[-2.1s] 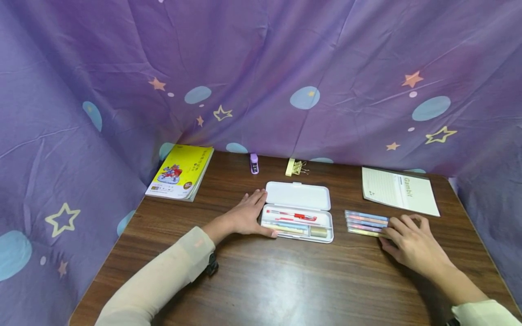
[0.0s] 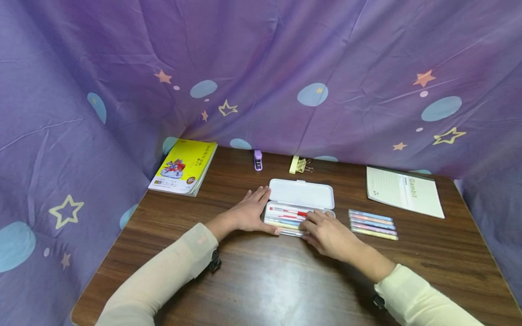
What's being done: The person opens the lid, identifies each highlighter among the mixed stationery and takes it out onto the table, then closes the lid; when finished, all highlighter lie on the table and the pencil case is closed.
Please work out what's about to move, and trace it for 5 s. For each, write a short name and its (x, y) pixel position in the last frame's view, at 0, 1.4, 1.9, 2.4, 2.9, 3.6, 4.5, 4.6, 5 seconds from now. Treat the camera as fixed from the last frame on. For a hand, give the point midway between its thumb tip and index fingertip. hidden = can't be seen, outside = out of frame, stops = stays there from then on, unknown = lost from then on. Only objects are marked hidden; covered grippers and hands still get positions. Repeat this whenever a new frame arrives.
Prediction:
peach-orange highlighter: (290, 229) (289, 226) (289, 225) (289, 223) (289, 225) (288, 223) (288, 219) (288, 219) (295, 219)
right hand: (308, 232) (308, 231) (309, 230) (311, 230) (308, 231) (297, 230) (297, 226) (299, 226) (307, 223)

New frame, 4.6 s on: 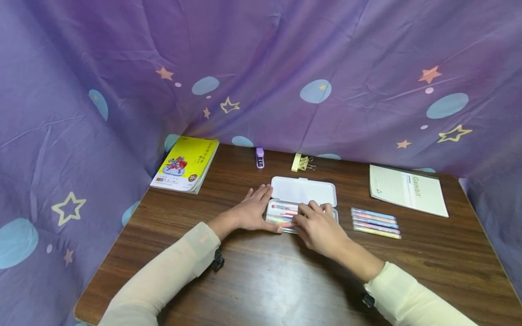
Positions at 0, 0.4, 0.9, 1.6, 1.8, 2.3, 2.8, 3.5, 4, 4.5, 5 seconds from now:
peach-orange highlighter: (290, 217) (297, 217) (314, 218) (350, 226) (363, 229) (372, 234) stops
right hand: (301, 224) (309, 222) (325, 218) (362, 227) (368, 228) (377, 233) (379, 234) (361, 227) (313, 223) (307, 230) (306, 229)

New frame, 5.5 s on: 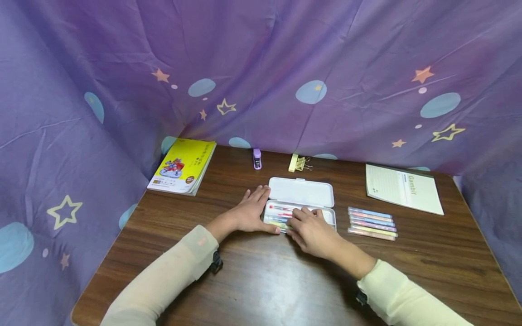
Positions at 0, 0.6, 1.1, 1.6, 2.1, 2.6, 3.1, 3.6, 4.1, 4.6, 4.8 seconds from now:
yellow-green highlighter: (287, 225) (286, 224) (291, 222) (318, 221) (340, 226) (359, 231) (370, 235) (372, 236) stops
right hand: (295, 228) (292, 229) (303, 223) (322, 222) (347, 227) (363, 231) (375, 236) stops

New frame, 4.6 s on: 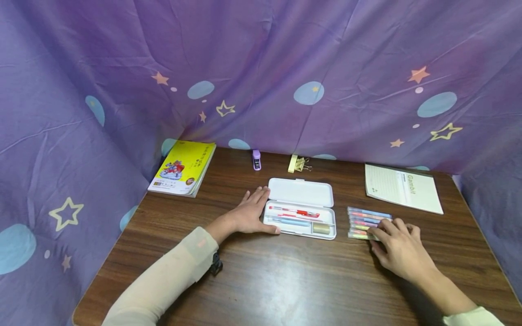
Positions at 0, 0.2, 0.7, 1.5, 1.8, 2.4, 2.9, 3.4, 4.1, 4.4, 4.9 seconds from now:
right hand: (376, 238) (376, 238) (376, 238) (332, 225) (316, 222) (311, 224) (309, 224) (308, 223) (303, 224) stops

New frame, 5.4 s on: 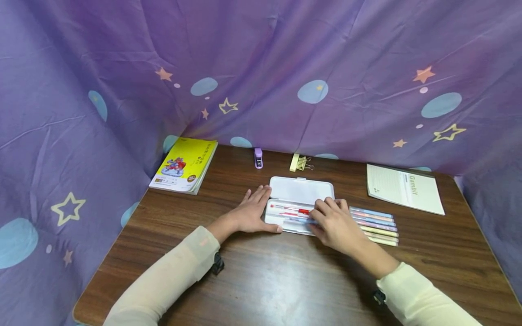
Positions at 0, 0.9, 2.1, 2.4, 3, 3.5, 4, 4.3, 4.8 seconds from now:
blue highlighter: (309, 221) (332, 225) (354, 238) (361, 239) (374, 244) stops
right hand: (317, 220) (343, 226) (363, 238) (370, 241) (385, 247) (384, 245) (369, 230) (339, 205) (324, 203)

